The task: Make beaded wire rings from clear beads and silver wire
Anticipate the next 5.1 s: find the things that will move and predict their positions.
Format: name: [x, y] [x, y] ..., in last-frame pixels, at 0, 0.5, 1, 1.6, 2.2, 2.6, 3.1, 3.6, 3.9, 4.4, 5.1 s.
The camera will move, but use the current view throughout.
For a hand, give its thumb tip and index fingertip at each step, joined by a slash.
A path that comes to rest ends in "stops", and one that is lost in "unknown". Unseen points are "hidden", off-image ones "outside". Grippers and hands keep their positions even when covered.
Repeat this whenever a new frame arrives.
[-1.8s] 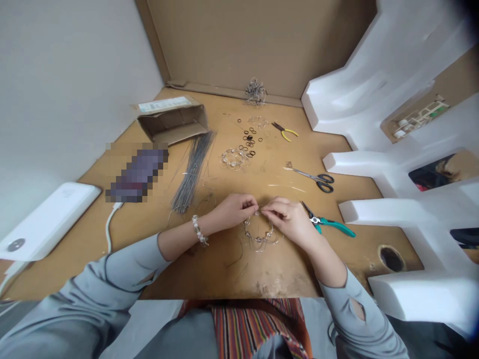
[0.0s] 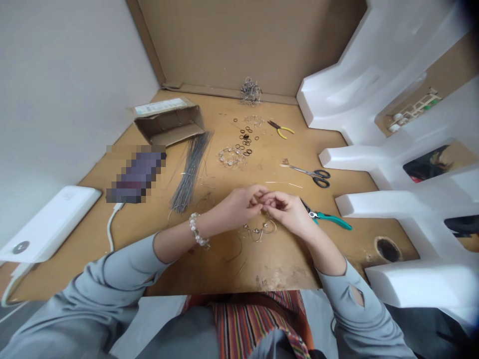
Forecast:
beaded silver wire ring: [257, 222] [254, 221] [258, 215] [259, 212] [259, 211] [265, 215] [261, 219] stops
left hand: [261, 207]/[269, 198] [262, 206]/[261, 204] [259, 199]/[259, 200] [259, 196]/[260, 197] [256, 193]/[257, 196] [259, 201]/[263, 203] [257, 203]/[256, 206] [259, 212]/[261, 213] [261, 209]/[259, 210] [259, 205]/[258, 208] [259, 209]/[260, 212]
right hand: [264, 208]/[261, 204] [264, 206]/[265, 202] [265, 207]/[267, 214] [269, 203]/[269, 208] [272, 200]/[270, 209] [274, 204]/[271, 208] [272, 208]/[265, 208] [270, 210]/[264, 212] [272, 207]/[264, 209] [272, 204]/[265, 206] [268, 205]/[259, 204]

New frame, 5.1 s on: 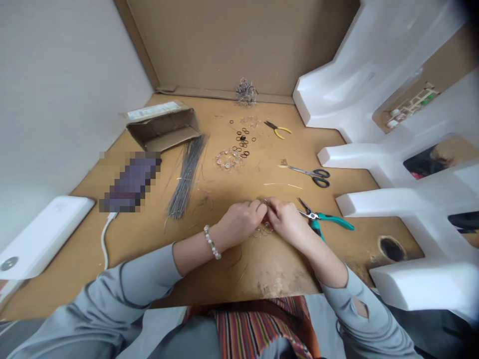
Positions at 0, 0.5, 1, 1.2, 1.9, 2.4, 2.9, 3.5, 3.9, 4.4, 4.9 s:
beaded silver wire ring: [263, 224] [263, 223] [262, 222] [262, 222] [260, 218] [254, 214] [255, 216] stops
left hand: [258, 212]/[259, 215] [259, 210]/[258, 212] [258, 209]/[259, 210] [259, 210]/[259, 211] [259, 200]/[258, 203] [260, 195]/[262, 201] stops

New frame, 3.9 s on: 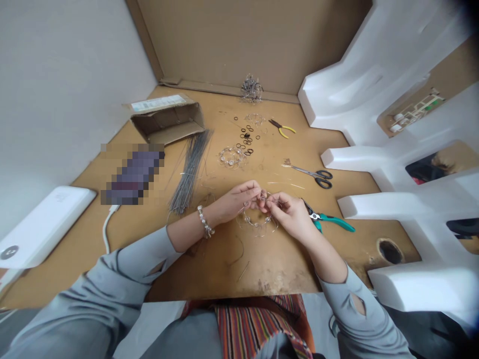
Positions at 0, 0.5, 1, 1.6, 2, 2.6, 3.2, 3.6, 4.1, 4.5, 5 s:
left hand: [262, 191]/[260, 198] [262, 190]/[261, 196] [265, 193]/[263, 200] [265, 193]/[264, 201] [265, 193]/[267, 202] [266, 197]/[264, 204] [262, 203]/[262, 209] [264, 203]/[265, 199] [267, 205]/[265, 204] [268, 199]/[263, 201] [268, 205]/[264, 202]

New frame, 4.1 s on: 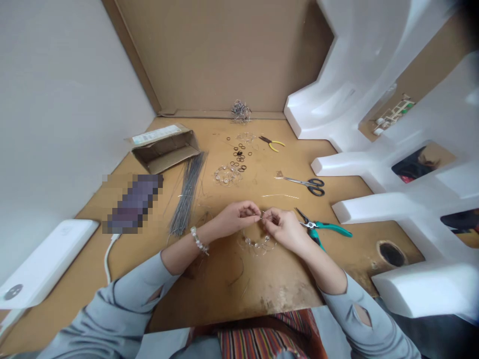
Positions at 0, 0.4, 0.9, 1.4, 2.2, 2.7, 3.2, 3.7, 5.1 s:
beaded silver wire ring: [257, 234] [254, 234] [255, 233] [254, 234] [253, 232] [248, 233] [239, 228] [248, 225] [250, 230]
teal-handled pliers: [316, 227] [316, 227] [316, 227] [316, 227] [316, 227] [311, 230] [313, 228] [301, 217] [297, 219]
left hand: [260, 219]/[259, 218] [260, 212]/[257, 215] [261, 219]/[257, 216] [256, 217]/[255, 214] [256, 214]/[256, 214] [252, 216]/[251, 214] [244, 207]/[243, 208] [254, 207]/[259, 207] [256, 210]/[261, 209]
right hand: [265, 221]/[262, 223] [261, 218]/[261, 224] [263, 216]/[262, 219] [262, 216]/[262, 220] [263, 223]/[260, 223] [305, 241]/[306, 215] [318, 236]/[312, 219] [311, 226]/[289, 219] [310, 227]/[301, 230]

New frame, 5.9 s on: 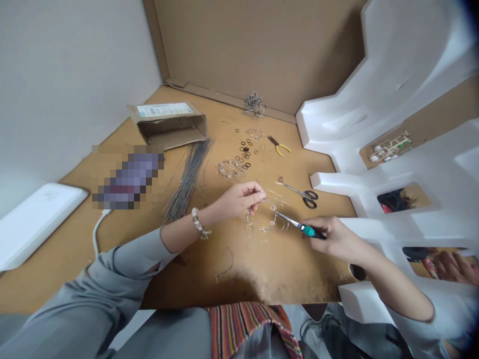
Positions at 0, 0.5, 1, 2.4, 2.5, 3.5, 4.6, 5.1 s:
beaded silver wire ring: [263, 218] [262, 220] [260, 228] [263, 231] [262, 230] [259, 217] stops
teal-handled pliers: [308, 230] [321, 217] [284, 216] [292, 225] [301, 222] [302, 234] [287, 219] [290, 216]
left hand: [266, 196]/[263, 202] [266, 201]/[263, 206] [269, 209]/[266, 213] [269, 211]/[272, 214] [269, 210]/[272, 214] [263, 199]/[263, 204] [262, 198]/[265, 200] [263, 199]/[266, 199]
right hand: [312, 240]/[296, 231] [312, 230]/[304, 215] [277, 221]/[273, 211] [280, 226]/[278, 218] [286, 220]/[286, 211] [302, 236]/[300, 224] [291, 223]/[297, 224] [299, 219]/[301, 217]

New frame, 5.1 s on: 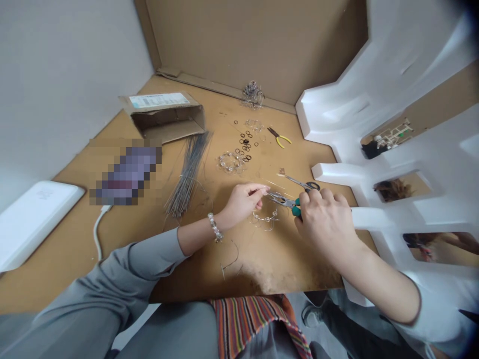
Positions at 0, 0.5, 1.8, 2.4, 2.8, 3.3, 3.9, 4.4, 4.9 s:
teal-handled pliers: [296, 206] [299, 210] [307, 204] [307, 205] [309, 210] [312, 208] [310, 210] stops
left hand: [267, 191]/[270, 191] [265, 188]/[269, 189] [270, 189]/[276, 189] [271, 190]/[277, 192] [272, 194]/[278, 195] stops
right hand: [305, 209]/[307, 208] [308, 213]/[311, 212] [318, 204]/[322, 205] [318, 206]/[321, 206] [317, 212]/[322, 213] [319, 210]/[323, 209] [325, 213]/[326, 214] [327, 213]/[327, 214] [323, 212]/[324, 215]

